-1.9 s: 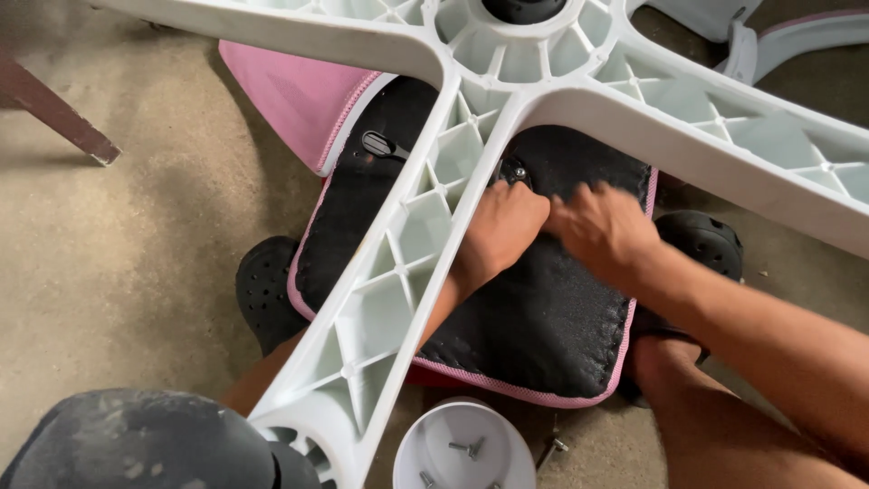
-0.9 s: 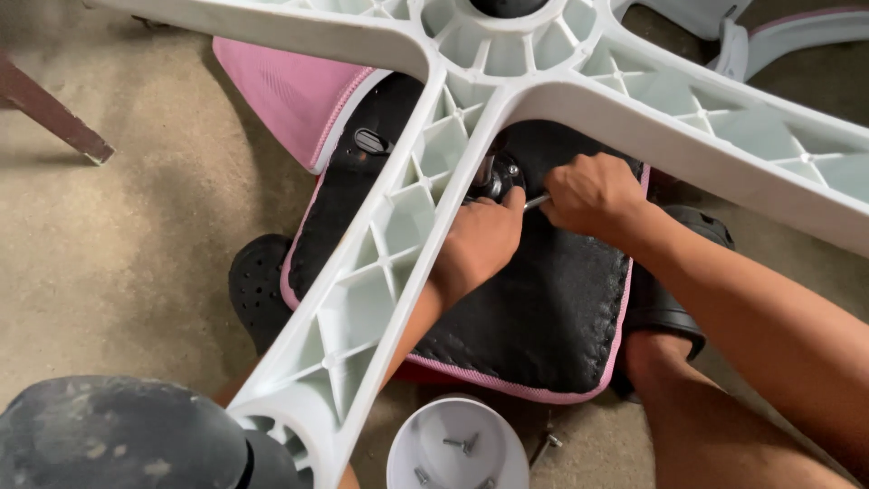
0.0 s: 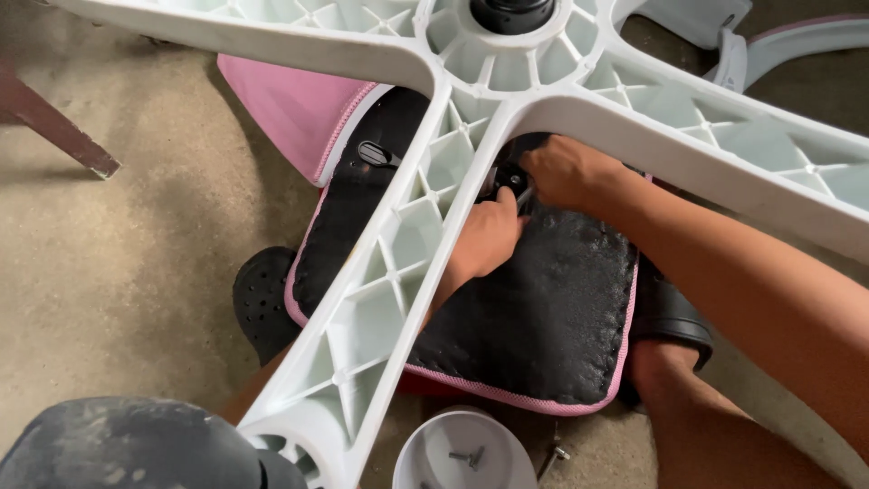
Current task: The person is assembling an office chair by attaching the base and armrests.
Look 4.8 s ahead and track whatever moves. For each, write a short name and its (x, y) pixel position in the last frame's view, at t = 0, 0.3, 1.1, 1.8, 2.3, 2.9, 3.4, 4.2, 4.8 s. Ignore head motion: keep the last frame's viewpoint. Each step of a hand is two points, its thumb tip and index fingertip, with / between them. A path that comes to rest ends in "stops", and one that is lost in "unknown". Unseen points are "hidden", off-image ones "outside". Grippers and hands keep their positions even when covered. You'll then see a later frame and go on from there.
ratchet wrench with red and black handle: (528, 194) (548, 223) (538, 182) (562, 192) (582, 225) (538, 241) stops
small metal socket bit: hidden hidden hidden (504, 219) (504, 219) (480, 258) (493, 251) (522, 222) (551, 269)
left hand: (526, 215)/(502, 209) (531, 224)/(516, 211) (464, 204)/(465, 201) (409, 259)/(412, 250) (456, 240)/(458, 228) (473, 260)/(475, 246) (476, 243)/(471, 234) (501, 235)/(495, 225) (525, 286)/(530, 269)
right hand: (542, 181)/(542, 176) (554, 231)/(578, 236) (511, 221)/(488, 195) (545, 166)/(562, 188) (562, 207)/(568, 201) (516, 265)/(516, 233) (503, 266)/(507, 256) (532, 229)/(529, 219) (563, 288)/(570, 267)

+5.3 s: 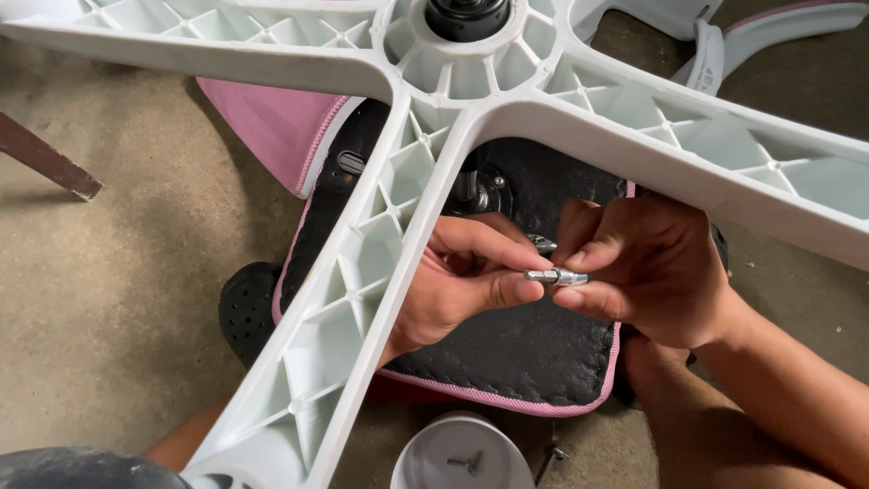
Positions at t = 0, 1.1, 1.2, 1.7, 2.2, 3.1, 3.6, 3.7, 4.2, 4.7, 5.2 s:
small metal socket bit: (557, 277) (510, 212) (506, 213) hidden hidden hidden hidden hidden hidden (629, 394) (649, 380)
left hand: (531, 294)/(538, 273) (497, 267)/(503, 257) (492, 272)/(499, 259) (399, 338)/(408, 322) (375, 368)/(384, 348) (407, 342)/(412, 310) outside/(350, 471) outside outside outside outside
right hand: (569, 302)/(583, 278) (513, 221)/(503, 204) (507, 219)/(497, 206) (510, 209)/(491, 208) (514, 223)/(498, 201) (494, 277)/(489, 263) (788, 415)/(800, 320) outside (706, 457)/(651, 369) (621, 380)/(611, 370) (692, 290)/(695, 276)

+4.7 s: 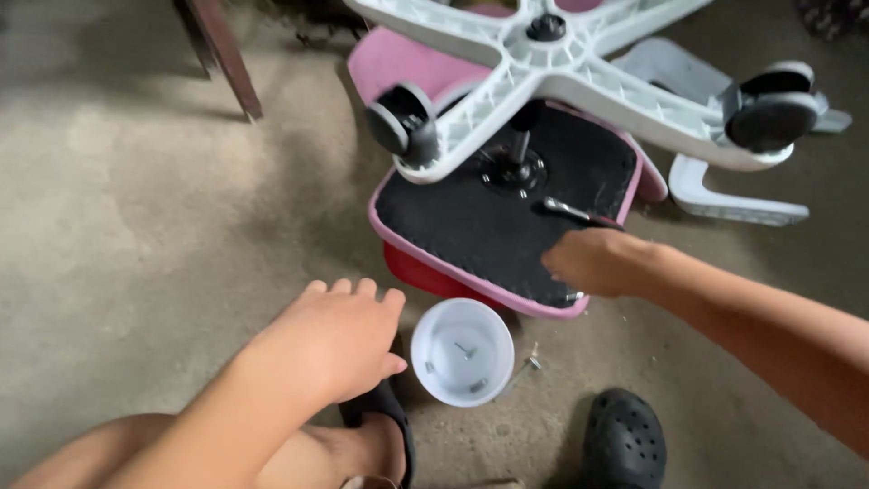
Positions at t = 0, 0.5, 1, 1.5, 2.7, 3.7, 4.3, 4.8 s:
pink office chair seat with white wheeled base: (516, 166) (516, 166) (516, 166) (516, 166) (505, 161) (442, 180) (371, 191) (311, 208)
ratchet wrench with red and black handle: (581, 215) (581, 215) (573, 225) (617, 358) (589, 338) stops
small metal socket bit: (573, 296) (602, 326) stops
left hand: (401, 364)/(387, 312) (420, 355)/(413, 310) (437, 318)/(421, 273) (428, 309)/(408, 258) (463, 144)/(456, 71) (256, 205)/(244, 190) (171, 274)/(138, 260) (115, 315)/(86, 296)
right hand: (567, 277)/(563, 273) (654, 271)/(661, 266) (592, 252)/(609, 232) (649, 392)/(648, 387) (556, 244)/(563, 266) (550, 235)/(556, 250) (453, 226)/(483, 255) (308, 302)/(380, 315)

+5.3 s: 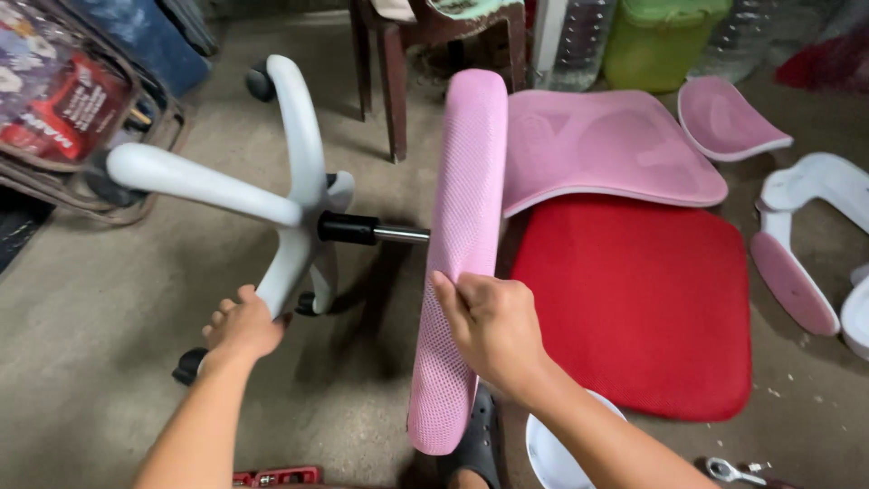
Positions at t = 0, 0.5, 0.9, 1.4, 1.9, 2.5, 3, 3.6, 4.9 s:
pink office chair seat with white wheeled base: (432, 238) (410, 216) (397, 215) (392, 214) (342, 198) (350, 225) (389, 200) stops
red seat cushion: (631, 306) (631, 306) (631, 306) (631, 306) (631, 306) (631, 306) (631, 306) (631, 306) (784, 311)
left hand: (286, 318)/(244, 286) (458, 304)/(377, 226) (411, 293)/(357, 266) (394, 270)/(362, 241) (256, 220)/(248, 195) (202, 244)/(225, 245) (261, 220)/(219, 184) (512, 299)/(487, 269) (596, 281)/(590, 303)
right hand: (430, 279)/(467, 316) (407, 253)/(426, 271) (445, 360)/(434, 393) (442, 333)/(413, 332) (450, 293)/(433, 296) (442, 209)/(450, 201) (563, 214)/(576, 223) (720, 408)/(735, 432) outside

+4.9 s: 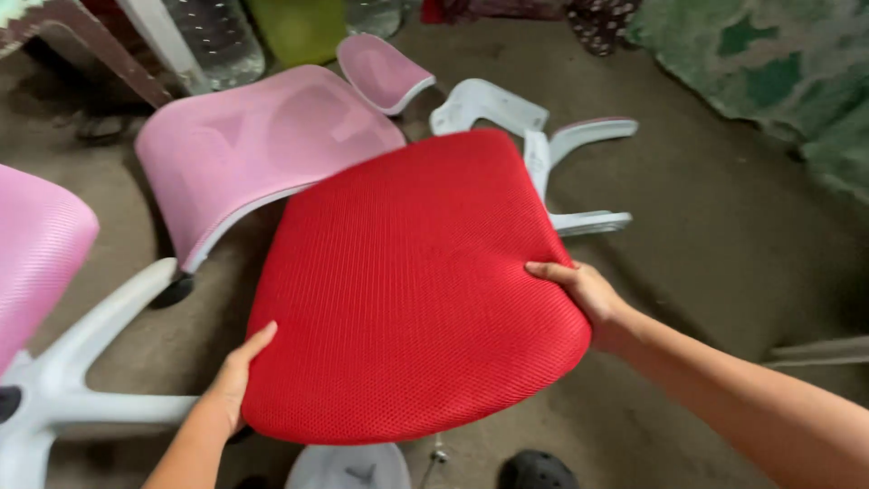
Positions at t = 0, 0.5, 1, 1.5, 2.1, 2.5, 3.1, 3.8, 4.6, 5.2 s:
pink office chair seat with white wheeled base: (34, 299) (34, 299) (34, 299) (34, 299) (34, 299) (34, 299) (34, 299) outside outside outside
red seat cushion: (414, 292) (669, 204) (736, 219) (730, 228) (748, 243) stops
white armrest with pink pad: (543, 170) (531, 177) (519, 184) (520, 186) (541, 231) (370, 297) (302, 363) (274, 372) (254, 426) (222, 423)
left hand: (273, 331)/(297, 342) (534, 177)/(528, 168) (591, 236)/(574, 207) (550, 226)/(544, 211) (530, 307)/(505, 277) outside outside outside outside outside
right hand: (533, 265)/(516, 269) (793, 258)/(757, 253) (785, 283)/(764, 278) (749, 277)/(764, 296) (618, 137)/(618, 172) (404, 173)/(448, 210) (324, 239)/(363, 249) (315, 253)/(366, 263) (322, 277)/(371, 280) (319, 257)/(370, 267)

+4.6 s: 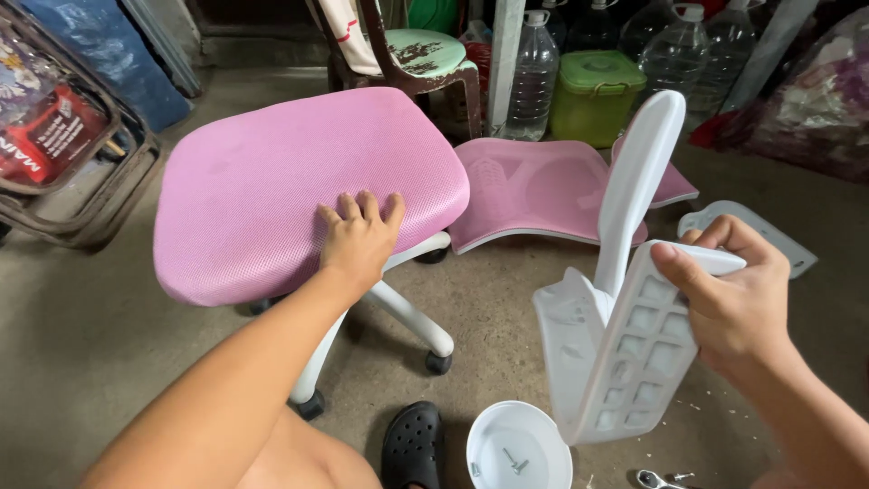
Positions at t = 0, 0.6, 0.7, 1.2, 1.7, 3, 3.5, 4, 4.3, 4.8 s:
pink office chair seat with white wheeled base: (315, 217) (297, 216) (289, 220) (270, 237) (278, 242) (330, 212) (303, 264) (313, 193) (345, 162) (394, 189)
white armrest with pink pad: (608, 306) (604, 291) (604, 287) (612, 306) (665, 310) (666, 344) stops
left hand: (370, 251)/(392, 192) (334, 233)/(354, 159) (313, 226)/(338, 155) (331, 242)/(356, 174) (389, 276)/(392, 208) (187, 382)/(216, 321) unknown
right hand: (662, 250)/(695, 268) (662, 238)/(694, 261) (655, 233)/(685, 256) (637, 246)/(669, 258) (597, 280)/(638, 273) (485, 366)/(491, 338) (400, 356)/(403, 352) (437, 400)/(441, 382) (431, 358)/(441, 332) (449, 349)/(451, 308)

